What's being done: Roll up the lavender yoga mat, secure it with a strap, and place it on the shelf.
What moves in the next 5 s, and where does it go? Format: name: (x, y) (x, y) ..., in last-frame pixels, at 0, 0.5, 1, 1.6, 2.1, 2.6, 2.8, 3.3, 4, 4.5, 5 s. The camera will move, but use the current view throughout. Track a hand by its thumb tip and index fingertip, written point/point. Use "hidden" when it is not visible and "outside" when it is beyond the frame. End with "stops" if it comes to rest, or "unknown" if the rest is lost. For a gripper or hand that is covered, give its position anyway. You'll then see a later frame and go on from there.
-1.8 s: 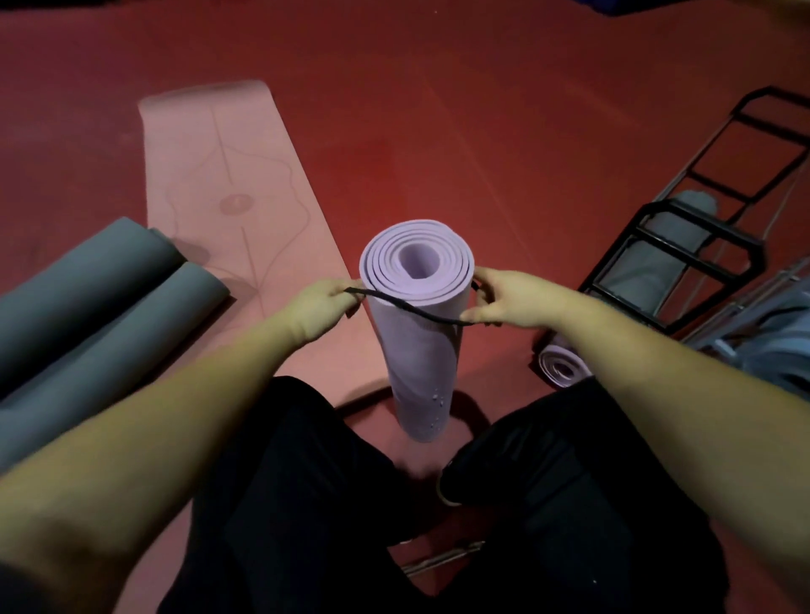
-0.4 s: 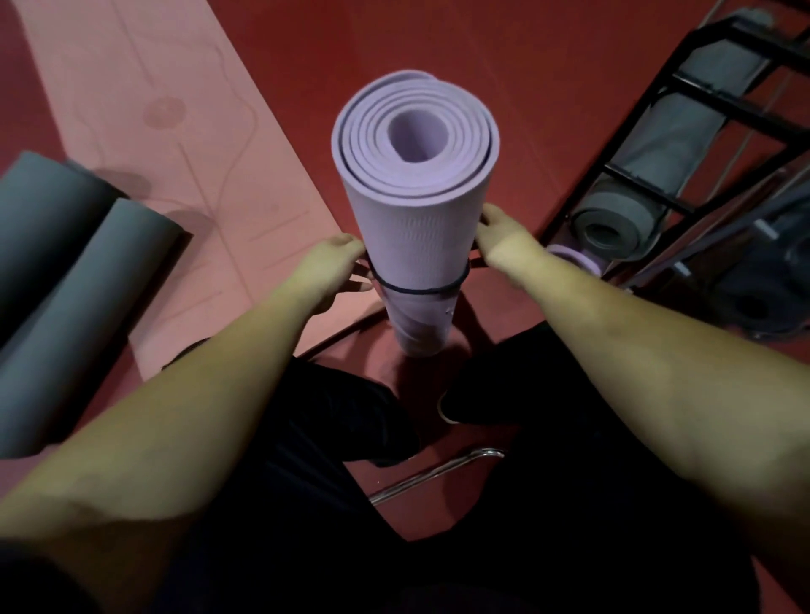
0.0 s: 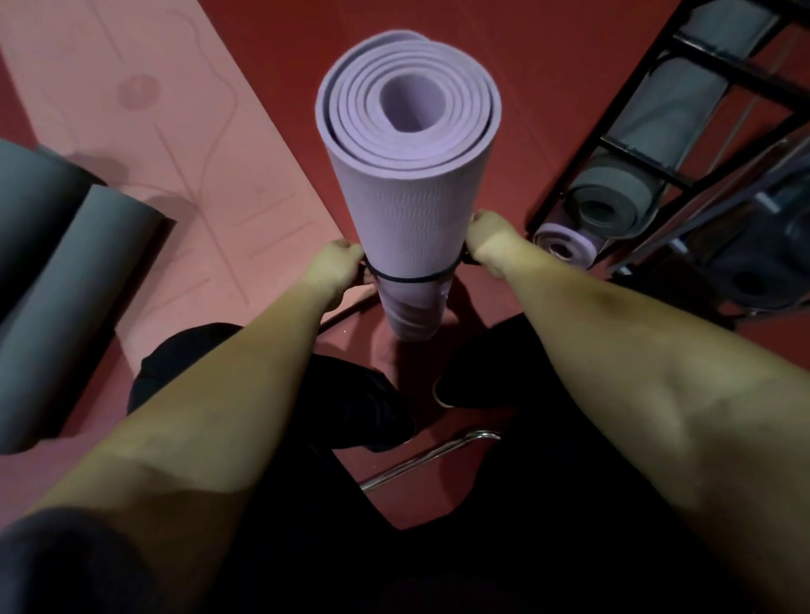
lavender yoga mat: (411, 222) (412, 233) (415, 237) (437, 195) (505, 272) (520, 277) (526, 278) (556, 250) (622, 192) (662, 153) (697, 115)
black elastic strap: (413, 279) (414, 302) (419, 320) (423, 249) (529, 269) (596, 230) (626, 221) (697, 153) (780, 60) outside outside
left hand: (368, 249)/(370, 254) (359, 279)/(361, 282) (372, 295)/(377, 300) (408, 268)/(396, 233) (526, 294)/(482, 248) (566, 256)/(524, 235) (575, 247)/(540, 232) (597, 236)/(541, 209) (629, 172)/(586, 203) (646, 238)/(601, 179) (705, 181)/(637, 143)
right hand: (462, 230)/(458, 232) (454, 246)/(449, 251) (465, 282)/(460, 280) (467, 262)/(459, 208) (546, 314)/(530, 300) (585, 276)/(563, 281) (610, 269)/(590, 280) (642, 232)/(616, 239) (699, 146)/(660, 184) (709, 143)/(673, 190) (697, 157)/(678, 187)

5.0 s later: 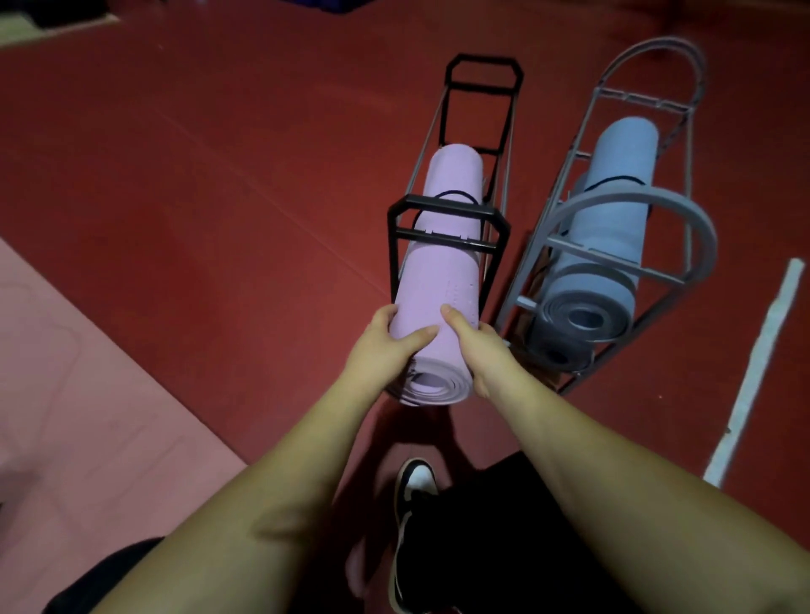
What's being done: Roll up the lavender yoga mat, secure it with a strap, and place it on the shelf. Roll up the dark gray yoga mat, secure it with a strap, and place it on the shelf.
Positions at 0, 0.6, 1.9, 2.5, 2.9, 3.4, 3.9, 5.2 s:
lavender yoga mat: (442, 268) (439, 254) (457, 196) (447, 229) (447, 229) hidden hidden hidden
black elastic strap: (456, 192) (457, 176) (482, 120) (453, 140) hidden hidden hidden hidden
left hand: (441, 329)/(400, 307) (430, 325)/(393, 327) (435, 267)/(425, 267) (359, 293)/(353, 306) outside outside outside outside
right hand: (438, 308)/(448, 323) (431, 320)/(430, 331) (451, 258)/(457, 267) (464, 297)/(467, 301) (39, 483)/(33, 502) outside outside outside

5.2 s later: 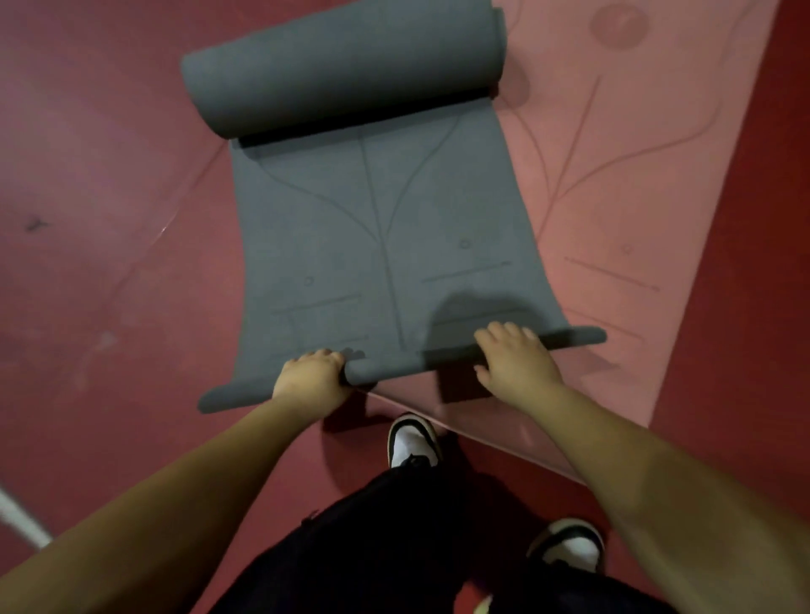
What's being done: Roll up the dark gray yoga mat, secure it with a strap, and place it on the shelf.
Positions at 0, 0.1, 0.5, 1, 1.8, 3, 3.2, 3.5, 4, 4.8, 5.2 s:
dark gray yoga mat: (377, 203) (379, 206) (330, 347) hidden outside outside outside outside outside outside outside
left hand: (359, 382)/(342, 364) (353, 382)/(344, 362) (277, 450)/(237, 433) outside outside outside outside outside outside outside outside
right hand: (482, 382)/(487, 355) (493, 394)/(500, 358) (529, 420)/(544, 375) outside outside outside outside outside outside outside outside

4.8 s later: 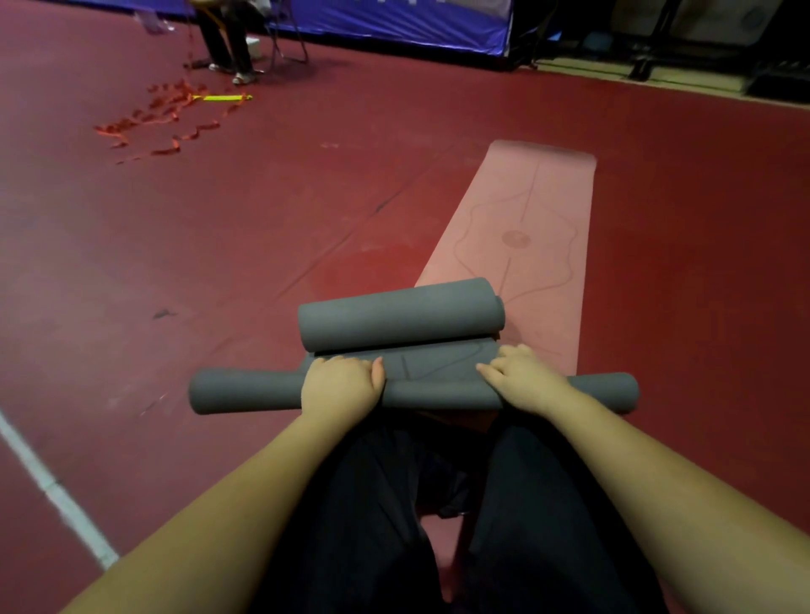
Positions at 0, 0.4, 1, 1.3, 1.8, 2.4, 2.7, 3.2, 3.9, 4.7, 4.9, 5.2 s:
dark gray yoga mat: (413, 363) (416, 358) (416, 367) (416, 369) (416, 369) (415, 361) (421, 376) (417, 372) (418, 365) (422, 379) (421, 375) (420, 373)
left hand: (377, 361)/(358, 392) (381, 347)/(359, 369) (375, 359)/(359, 370) (370, 368)/(359, 386) (374, 368)/(364, 378) (380, 349)/(357, 374) (373, 353)/(356, 376) (368, 362)/(353, 374) (377, 363)/(350, 389) (367, 365)/(354, 381) (375, 360)/(362, 370) (372, 335)/(357, 356)
right hand: (484, 365)/(493, 377) (487, 361)/(505, 380) (491, 365)/(505, 372) (476, 373)/(484, 381) (481, 379)/(505, 397) (482, 352)/(500, 365) (492, 369)/(503, 372) (485, 370)/(509, 388) (477, 346)/(492, 374) (481, 351)/(508, 380) (477, 367)/(507, 389) (475, 356)/(494, 378)

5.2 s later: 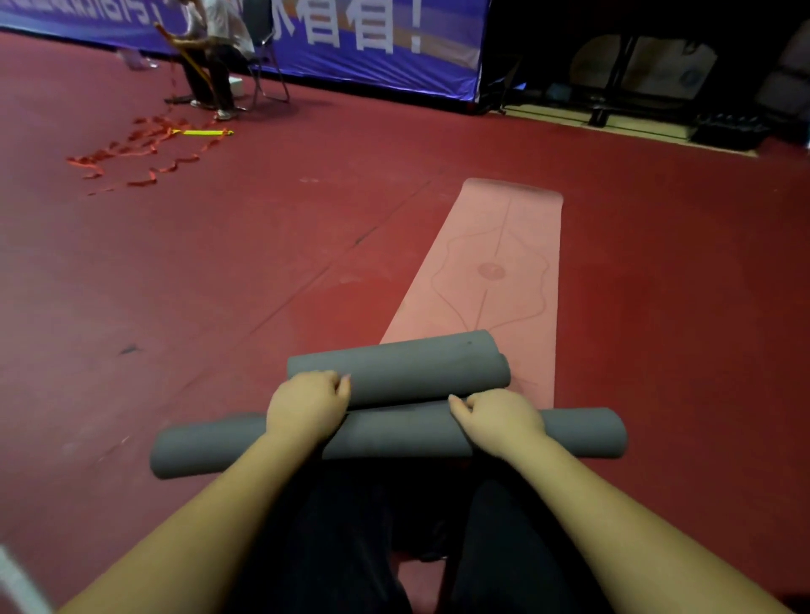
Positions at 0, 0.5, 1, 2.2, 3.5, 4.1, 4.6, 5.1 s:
dark gray yoga mat: (396, 413) (403, 405) (407, 419) (415, 428) (412, 408) (414, 429) (406, 422) (413, 415)
left hand: (348, 375)/(333, 397) (362, 385)/(333, 417) (358, 394)/(340, 410) (374, 394)/(350, 413) (370, 401)/(347, 427) (365, 391)/(345, 403) (366, 401)/(360, 402) (378, 410)/(350, 426)
right hand: (451, 395)/(471, 416) (455, 384)/(469, 396) (463, 388)/(488, 412) (468, 405)/(479, 416) (453, 378)/(478, 399) (457, 395)/(473, 403) (459, 400)/(487, 407) (455, 381)/(479, 394)

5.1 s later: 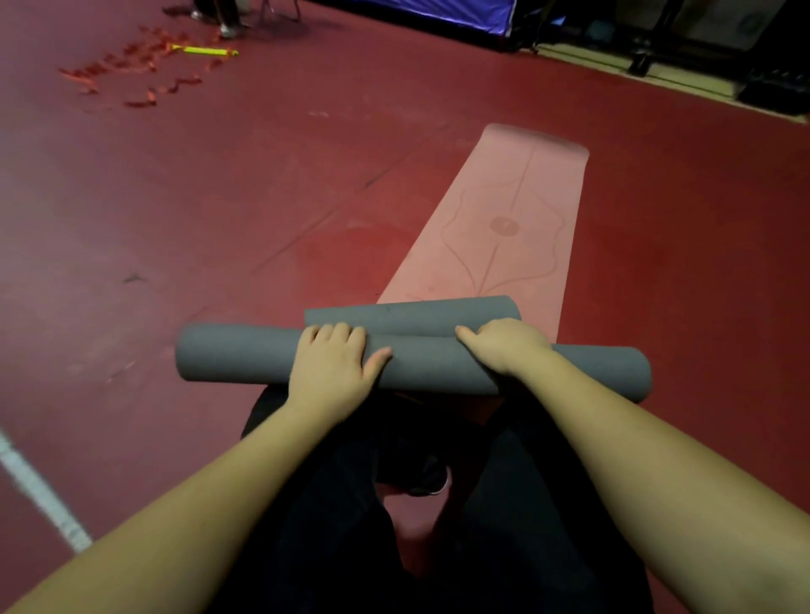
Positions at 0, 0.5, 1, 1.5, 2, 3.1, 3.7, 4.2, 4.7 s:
dark gray yoga mat: (414, 356) (416, 354) (416, 371) (408, 359) (417, 355) (413, 370) (412, 364) (423, 358) (429, 398)
left hand: (379, 348)/(349, 361) (375, 321)/(352, 348) (374, 324)/(348, 335) (379, 320)/(362, 330) (379, 331)/(350, 351) (389, 335)/(369, 346) (365, 299)/(348, 328) (381, 317)/(354, 341) (383, 337)/(352, 354)
right hand: (459, 325)/(481, 342) (463, 319)/(481, 332) (463, 324)/(478, 345) (449, 337)/(481, 349) (448, 320)/(472, 337) (445, 339)/(472, 353) (440, 329)/(470, 342) (445, 318)/(462, 326) (443, 367)/(453, 387)

